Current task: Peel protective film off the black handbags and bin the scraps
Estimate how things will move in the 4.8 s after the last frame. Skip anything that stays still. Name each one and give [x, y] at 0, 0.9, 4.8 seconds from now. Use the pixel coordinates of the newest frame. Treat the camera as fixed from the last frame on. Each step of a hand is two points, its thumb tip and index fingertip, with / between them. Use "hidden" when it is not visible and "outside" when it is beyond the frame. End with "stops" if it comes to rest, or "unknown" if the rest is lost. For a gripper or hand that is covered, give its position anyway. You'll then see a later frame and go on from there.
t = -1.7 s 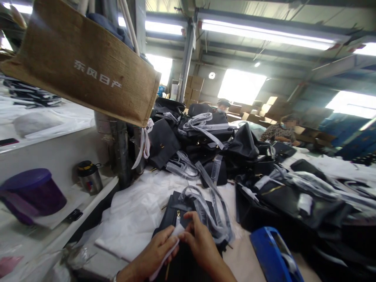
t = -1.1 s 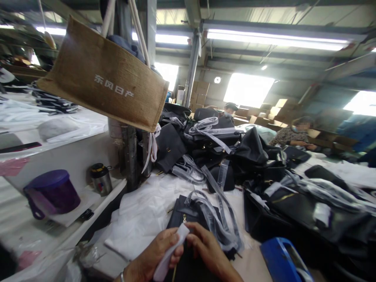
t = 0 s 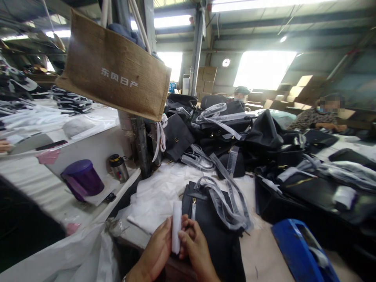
white protective wrap strip: [176, 226] [177, 227] [187, 219]
black handbag with gold zipper: [210, 231] [212, 232] [199, 222]
left hand: [172, 218]/[183, 216] [184, 227]/[186, 220] [180, 233]/[181, 233]
right hand: [180, 231]/[182, 225] [182, 232]/[182, 231] [186, 238]/[184, 237]

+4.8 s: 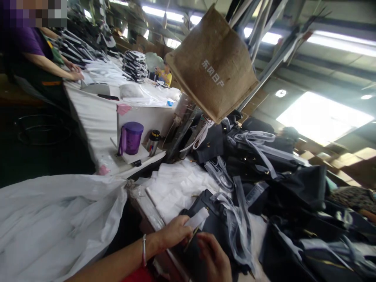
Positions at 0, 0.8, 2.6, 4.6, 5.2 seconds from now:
white protective wrap sheet: hidden hidden hidden [209, 279] [226, 255]
black handbag with gold zipper: [209, 231] [213, 229] [209, 226] [209, 226] [216, 237]
left hand: [193, 231]/[192, 231] [195, 218]/[193, 230] [123, 195]/[122, 198] unknown
right hand: [200, 239]/[195, 236] [197, 225]/[205, 218] unknown

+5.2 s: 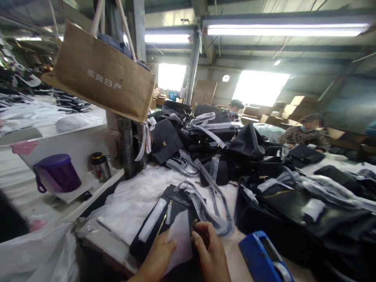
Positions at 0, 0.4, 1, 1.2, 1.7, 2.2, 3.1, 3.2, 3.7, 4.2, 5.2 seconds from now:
white protective wrap sheet: [179, 239] [197, 237] [200, 247] [202, 247] [206, 247] [208, 251] [207, 253] [206, 254] [208, 255] [210, 253] [207, 249]
right hand: [197, 233]/[195, 230] [210, 231]/[212, 222] [213, 234]/[214, 235] [213, 232]/[215, 226] [213, 232]/[211, 231] [216, 234]/[216, 235] [216, 236]/[220, 244] [215, 238]/[219, 246] [216, 239]/[217, 249] [227, 245]/[215, 237] [215, 240]/[213, 246]

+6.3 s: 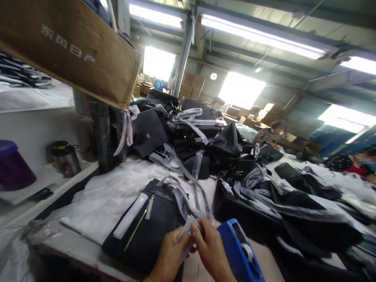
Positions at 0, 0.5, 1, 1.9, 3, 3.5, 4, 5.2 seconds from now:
white protective wrap sheet: [187, 233] [189, 238] [190, 238] [192, 254] [180, 244] [179, 243] [178, 247] [176, 243]
black handbag with gold zipper: [149, 227] [149, 230] [151, 229] [155, 229] [155, 218] [155, 217] [147, 226] [149, 223]
left hand: [193, 230]/[197, 236] [193, 232]/[194, 241] [192, 238]/[194, 238] [194, 241]/[196, 235] [190, 235]/[189, 238] [189, 232]/[190, 236] [189, 231]/[190, 240] [184, 232]/[190, 236]
right hand: [192, 225]/[193, 233] [195, 229]/[193, 232] [195, 229]/[194, 228] [203, 239]/[199, 234] outside outside [203, 251]/[194, 249] [190, 233]/[185, 225]

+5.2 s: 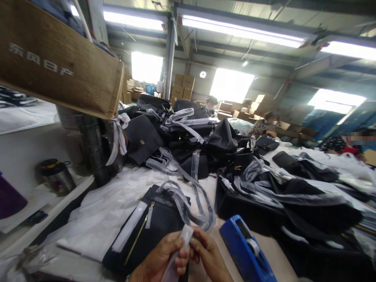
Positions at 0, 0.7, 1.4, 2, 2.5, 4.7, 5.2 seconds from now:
white protective wrap sheet: [179, 251] [182, 262] [180, 258] [180, 255] [180, 254] hidden [181, 255]
left hand: [187, 238]/[193, 241] [183, 243]/[194, 254] [181, 250]/[192, 249] [183, 249]/[191, 250] [185, 252]/[191, 252] unknown
right hand: [193, 238]/[187, 230] [189, 225]/[192, 237] [183, 258]/[184, 257] [184, 267]/[182, 260] [181, 270]/[181, 255] outside outside

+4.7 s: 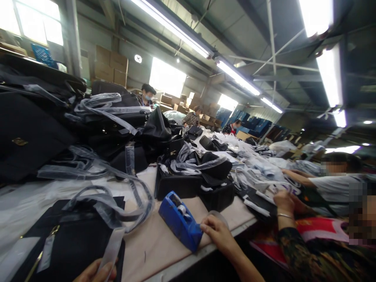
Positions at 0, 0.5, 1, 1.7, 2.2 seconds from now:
white protective wrap sheet: hidden [105, 263] [103, 267] [107, 264] [112, 256]
black handbag with gold zipper: hidden [57, 262] outside outside outside
right hand: [203, 225]/[204, 231] [207, 232]/[209, 240] [144, 272]/[137, 274] [120, 261]/[113, 249] [117, 258]/[123, 238]

